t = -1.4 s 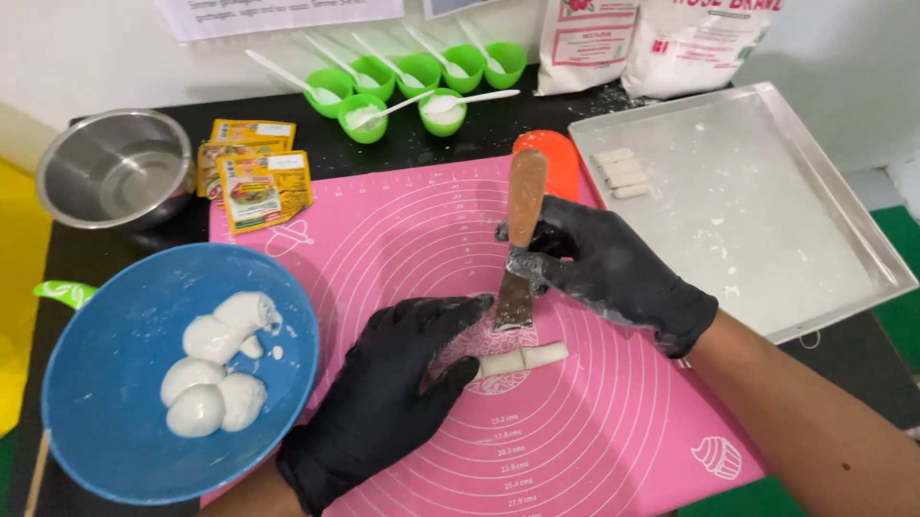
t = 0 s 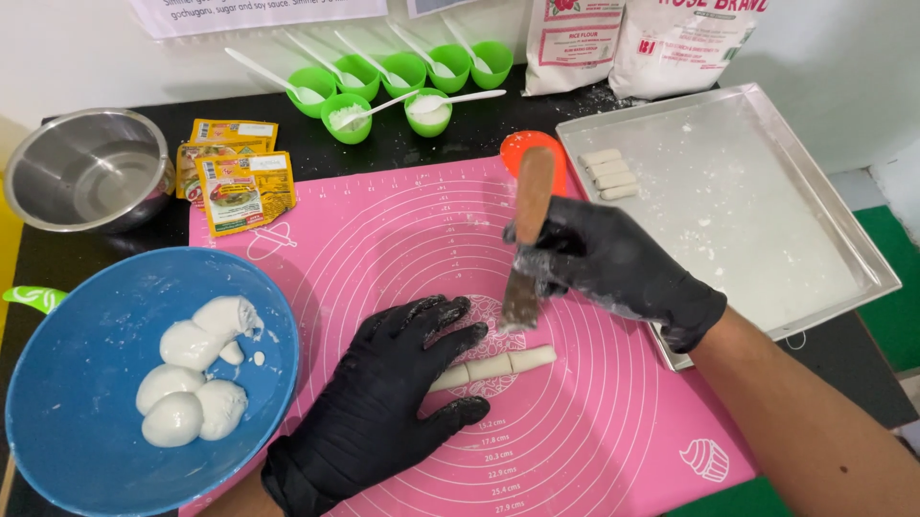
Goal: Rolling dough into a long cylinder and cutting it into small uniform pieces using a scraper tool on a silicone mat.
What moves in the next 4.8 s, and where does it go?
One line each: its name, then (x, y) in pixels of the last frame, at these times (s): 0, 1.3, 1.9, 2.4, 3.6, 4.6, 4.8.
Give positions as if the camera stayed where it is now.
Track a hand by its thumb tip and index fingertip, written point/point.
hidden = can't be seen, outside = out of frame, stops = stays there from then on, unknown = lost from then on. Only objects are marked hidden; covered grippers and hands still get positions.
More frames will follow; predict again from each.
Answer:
metal scraper with wooden handle: (528, 241) (522, 263) (521, 260) (522, 267) (551, 313) (544, 338) (547, 304)
left hand: (485, 405)/(481, 332) (482, 399)/(480, 328) (482, 397)/(480, 331) (482, 396)/(490, 338) stops
right hand: (527, 266)/(511, 233) (521, 283)/(503, 253) (523, 283)/(504, 254) (522, 289)/(500, 259) (556, 345)/(524, 327) (536, 380)/(500, 345) (534, 346)/(510, 318)

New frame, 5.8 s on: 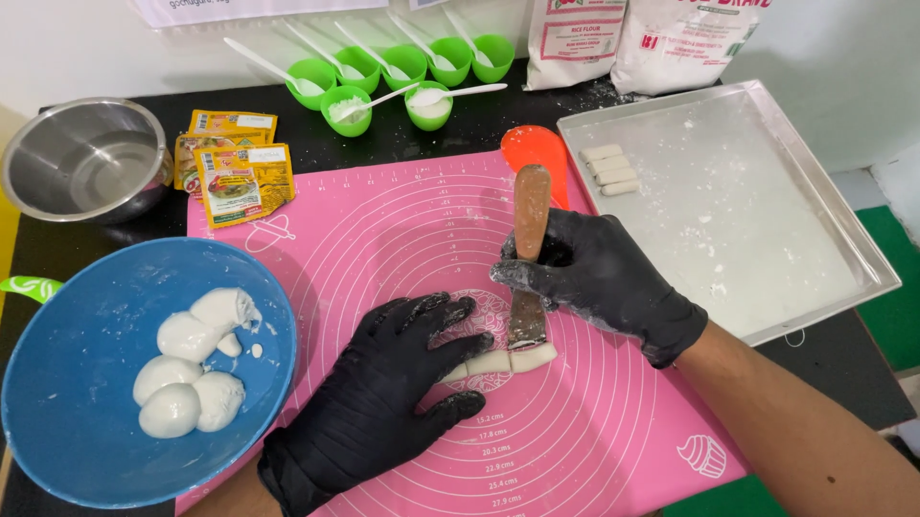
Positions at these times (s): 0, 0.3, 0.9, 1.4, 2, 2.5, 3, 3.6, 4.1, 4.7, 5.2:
metal scraper with wooden handle: (528, 258) (527, 263) (524, 274) (519, 296) (542, 279) (554, 258) (559, 306) (528, 376) (522, 380) (536, 229) (522, 234)
small white dough cylinder: (533, 358) (533, 358) (537, 367) (544, 387) (553, 400) (456, 334) (449, 323) (430, 318) (432, 321) (433, 311) (433, 310)
left hand: (481, 400)/(490, 338) (480, 397)/(487, 333) (480, 396)/(490, 333) (480, 396)/(493, 338) (484, 376)/(492, 323) (465, 350)/(463, 315) (453, 336)/(468, 308) (450, 332)/(459, 302) (451, 336)/(459, 303) (445, 327)/(451, 296) (442, 325)/(450, 295)
right hand: (501, 274)/(512, 261) (500, 281)/(514, 273) (498, 291)/(512, 285) (499, 319)/(515, 310) (539, 292)/(516, 294) (548, 278)/(539, 256) (543, 340)/(529, 296) (533, 370)/(517, 331) (521, 352)/(505, 334) (517, 251)/(520, 208) (508, 268)/(511, 214)

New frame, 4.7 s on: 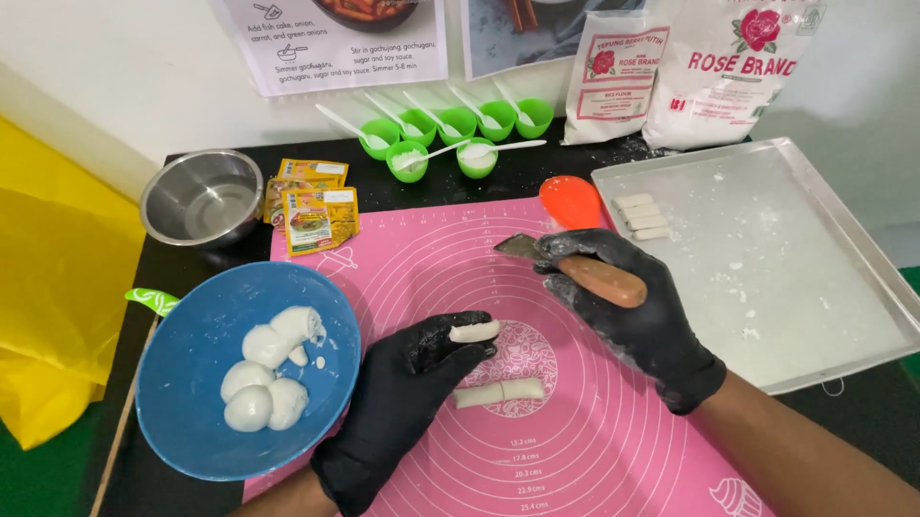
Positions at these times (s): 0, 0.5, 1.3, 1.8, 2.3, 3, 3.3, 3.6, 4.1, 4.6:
metal scraper with wooden handle: (566, 266) (554, 269) (540, 281) stops
small white dough cylinder: (474, 332) (474, 331) (474, 318) (508, 344) (512, 344) (511, 346) (515, 349) (517, 361) (520, 364) (512, 354)
left hand: (483, 350)/(489, 323) (480, 347)/(489, 321) (478, 353)/(488, 310) (496, 406)/(520, 334) (493, 417)/(525, 339) (499, 416)/(525, 339) (498, 426)/(530, 343) (494, 429)/(524, 360) (500, 429)/(528, 358) (489, 415)/(522, 338)
right hand: (549, 285)/(553, 248) (541, 300)/(545, 252) (551, 308)/(553, 280) (525, 361)/(516, 312) (533, 352)/(513, 320) (524, 359)/(507, 325) (522, 370)/(508, 320) (518, 382)/(501, 343) (521, 381)/(501, 339) (528, 370)/(501, 339)

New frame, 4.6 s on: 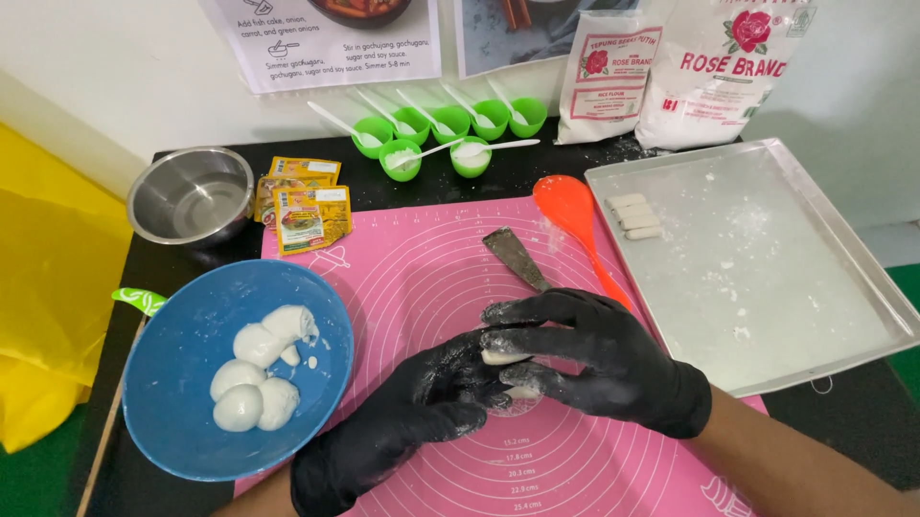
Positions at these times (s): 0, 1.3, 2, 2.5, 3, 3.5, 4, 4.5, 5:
small white dough cylinder: (506, 355) (499, 345) (494, 342) (494, 345) (489, 353) (492, 354) (494, 354) (503, 361) (615, 238)
left hand: (484, 416)/(517, 338) (481, 373)/(522, 340) (479, 374)/(514, 330) (484, 369)/(513, 306) (482, 360)/(491, 304) (478, 364)/(495, 300) (480, 371)/(494, 299) (490, 389)/(498, 302) (474, 363)/(485, 310)
right hand: (523, 371)/(496, 340) (525, 362)/(501, 318) (522, 357)/(495, 322) (515, 354)/(497, 325) (518, 361)/(487, 337) (514, 371)/(492, 333) (522, 360)/(492, 329) (510, 368)/(495, 340) (599, 257)/(592, 223)

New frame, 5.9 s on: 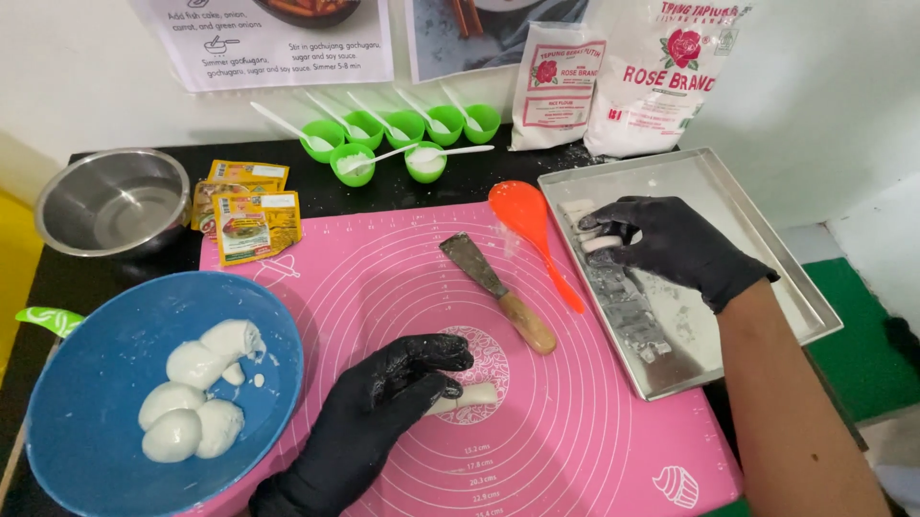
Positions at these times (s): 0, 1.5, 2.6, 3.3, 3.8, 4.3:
right hand: (608, 258)/(585, 222) (613, 257)/(595, 228) (637, 251)/(607, 223) (628, 256)/(605, 231) (628, 252)/(606, 216) (612, 261)/(589, 214)

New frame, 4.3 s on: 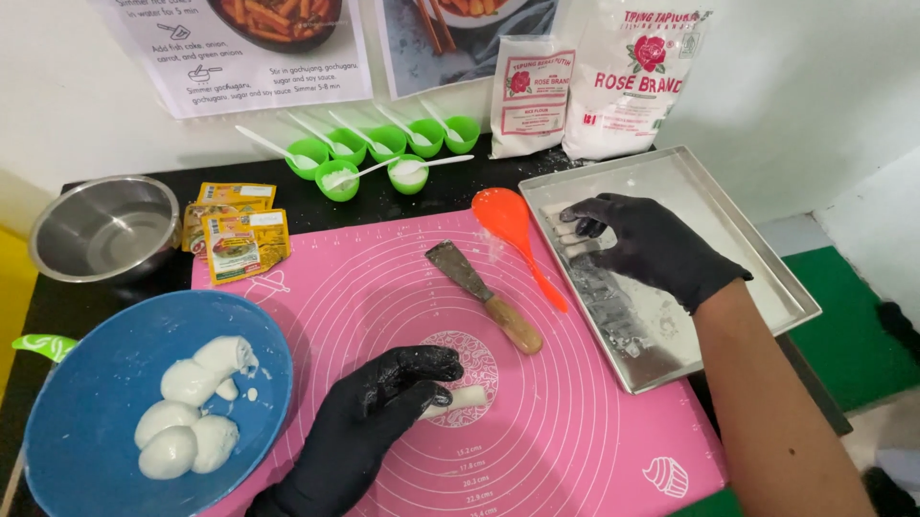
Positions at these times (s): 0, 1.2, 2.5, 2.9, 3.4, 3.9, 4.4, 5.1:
left hand: (432, 383)/(453, 362) (432, 384)/(451, 364) (435, 387)/(454, 368) (439, 390)/(456, 371) (441, 391)/(458, 369) (440, 391)/(457, 371) (438, 392)/(458, 372) (417, 369)/(433, 345)
right hand: (593, 260)/(569, 216) (600, 251)/(575, 214) (598, 228)/(590, 206) (595, 219)/(589, 201) (591, 212)/(585, 195) (585, 208)/(581, 189) (574, 240)/(543, 208) (531, 259)/(520, 237)

